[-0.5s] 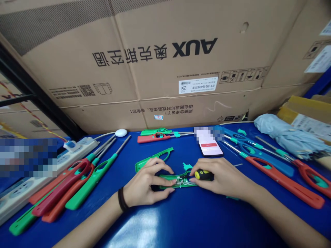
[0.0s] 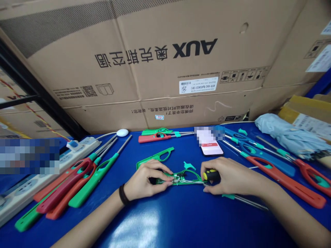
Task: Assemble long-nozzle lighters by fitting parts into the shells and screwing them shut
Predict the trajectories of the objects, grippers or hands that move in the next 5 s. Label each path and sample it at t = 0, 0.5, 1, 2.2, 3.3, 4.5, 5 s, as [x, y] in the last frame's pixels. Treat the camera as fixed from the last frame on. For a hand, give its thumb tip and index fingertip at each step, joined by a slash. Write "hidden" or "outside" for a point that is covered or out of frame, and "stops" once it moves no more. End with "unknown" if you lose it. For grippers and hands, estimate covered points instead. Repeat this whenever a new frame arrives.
open green long-nozzle lighter: [180, 180] [180, 180] [180, 177] [177, 173] stops
black and yellow screwdriver: [212, 176] [213, 174] [213, 172] [212, 169] [206, 184] [199, 174] [211, 170]
left hand: [171, 183]/[174, 183] [171, 183]/[172, 182] [167, 179]/[169, 180] [163, 176]/[166, 176] [168, 174]/[166, 174] [169, 176]/[167, 176] [169, 176]/[171, 173]
right hand: [208, 190]/[207, 182] [208, 182]/[206, 182] [208, 182]/[207, 179] [210, 176]/[206, 175] [211, 185]/[202, 185] [191, 181]/[189, 175] [202, 176]/[204, 178]

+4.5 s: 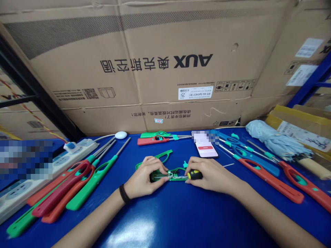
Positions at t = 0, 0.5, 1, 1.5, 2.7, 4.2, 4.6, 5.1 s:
open green long-nozzle lighter: [176, 176] [177, 175] [177, 175] [182, 175] [182, 178] stops
black and yellow screwdriver: [196, 175] [207, 171] [207, 174] [214, 177] [215, 177] [214, 177] [213, 179] [212, 180]
left hand: [168, 178]/[166, 177] [169, 177]/[171, 175] [169, 177]/[170, 174] [179, 176]/[180, 177] [190, 182]/[193, 176] [191, 182]/[194, 178] [191, 182]/[195, 178] [185, 182]/[187, 181]
right hand: [189, 182]/[187, 176] [199, 177]/[201, 179] [204, 176]/[203, 179] [207, 181]/[198, 178] [205, 177]/[198, 177] [204, 177]/[204, 181] [209, 178]/[202, 182] [208, 179]/[199, 183]

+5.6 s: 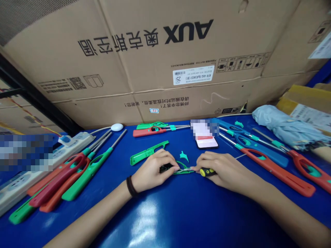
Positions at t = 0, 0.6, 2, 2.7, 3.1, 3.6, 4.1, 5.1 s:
open green long-nozzle lighter: [177, 169] [175, 170] [173, 171] [175, 175] [174, 176] [175, 173] stops
black and yellow screwdriver: [209, 172] [209, 172] [209, 174] [215, 172] [214, 172] [212, 172] [196, 166] [199, 172]
teal plastic trigger: [184, 156] [184, 156] [184, 156] [184, 156] [184, 157] [174, 159] [175, 158] [179, 170]
left hand: [179, 168]/[180, 171] [173, 171]/[178, 172] [161, 179]/[169, 171] [160, 167]/[162, 163] [185, 159]/[189, 158] [173, 159]/[177, 154] [172, 167]/[173, 154] [171, 179]/[172, 169]
right hand: [207, 172]/[195, 174] [204, 171]/[195, 174] [205, 173]/[196, 176] [210, 172]/[205, 177] [207, 171]/[210, 180] [200, 173]/[191, 165] [187, 162]/[180, 162] [192, 171]/[189, 173]

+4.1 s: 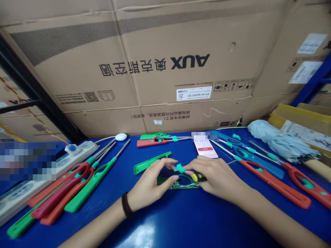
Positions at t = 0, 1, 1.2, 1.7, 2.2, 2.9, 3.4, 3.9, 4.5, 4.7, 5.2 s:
black and yellow screwdriver: [199, 176] [202, 183] [201, 182] [201, 182] [202, 182] [202, 180] [200, 188] [200, 186] [201, 184] [200, 186] [198, 194]
teal plastic trigger: [179, 168] [183, 180] [183, 179] [183, 179] [183, 180] [183, 181] [182, 181] stops
left hand: [177, 177]/[177, 164] [175, 190]/[176, 179] [176, 190]/[176, 179] [175, 190]/[179, 186] [174, 189]/[181, 187] [174, 188]/[186, 186] [176, 188]/[181, 188] [176, 190]/[178, 183] [175, 190]/[183, 188] [175, 190]/[182, 189] [174, 189]/[179, 192]
right hand: [191, 172]/[184, 172] [196, 182]/[192, 184] [194, 181]/[191, 183] [195, 181]/[190, 183] [194, 181]/[190, 184] [194, 182]/[191, 185] [199, 186]/[192, 190] [195, 185]/[189, 188] [195, 184]/[189, 186] [198, 186]/[189, 188] [203, 189]/[192, 192]

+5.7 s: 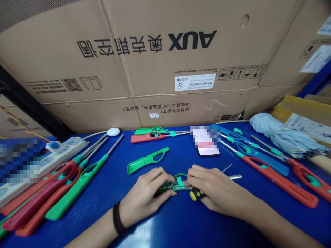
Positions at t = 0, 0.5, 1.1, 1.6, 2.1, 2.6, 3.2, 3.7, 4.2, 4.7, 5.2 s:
black and yellow screwdriver: [198, 194] [207, 174] [200, 188] [200, 189] [200, 185] [201, 180] [200, 184] [198, 188] [200, 183] [201, 193] [200, 189]
left hand: [174, 191]/[176, 185] [173, 191]/[181, 181] [174, 191]/[179, 180] [174, 191]/[181, 184] [173, 192]/[179, 176] [174, 193]/[179, 180] [174, 193]/[179, 179] [174, 193]/[179, 178] [172, 193]/[181, 183] [175, 194]/[181, 186] [175, 193]/[181, 187]
right hand: [202, 190]/[192, 194] [197, 176]/[189, 175] [203, 188]/[190, 187] [202, 187]/[189, 188] [199, 183]/[188, 186] [194, 181]/[188, 184] [195, 183]/[186, 185] [197, 185]/[185, 187] [190, 183]/[184, 184] [198, 190]/[185, 191] [199, 188]/[188, 191]

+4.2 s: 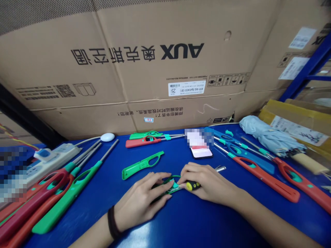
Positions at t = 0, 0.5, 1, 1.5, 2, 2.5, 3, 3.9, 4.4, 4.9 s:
open green long-nozzle lighter: [171, 187] [173, 187] [173, 187] [170, 190] [175, 198] [173, 198] [168, 181] [168, 182] [168, 182] [169, 185]
black and yellow screwdriver: [194, 185] [195, 195] [194, 191] [196, 184] [199, 192] [197, 198] [203, 182] [209, 174] [209, 174] [207, 178]
teal plastic trigger: [175, 185] [175, 186] [175, 187] [174, 187] [181, 198] [179, 197] [172, 182] [170, 182] [170, 183] [171, 187]
left hand: [167, 196]/[176, 186] [170, 197]/[176, 189] [169, 197]/[176, 190] [173, 202]/[170, 184] [173, 207]/[176, 192] [178, 203]/[177, 198] [167, 181]/[163, 179] [166, 181]/[163, 181] [166, 182]/[163, 184] [167, 184]/[164, 186]
right hand: [184, 186]/[179, 187] [193, 192]/[180, 194] [193, 190]/[182, 193] [181, 189]/[178, 177] [185, 205]/[187, 199] [182, 211]/[191, 206] [187, 193]/[193, 184] [193, 181]/[192, 176] [195, 181]/[193, 180] [193, 186]/[195, 188]

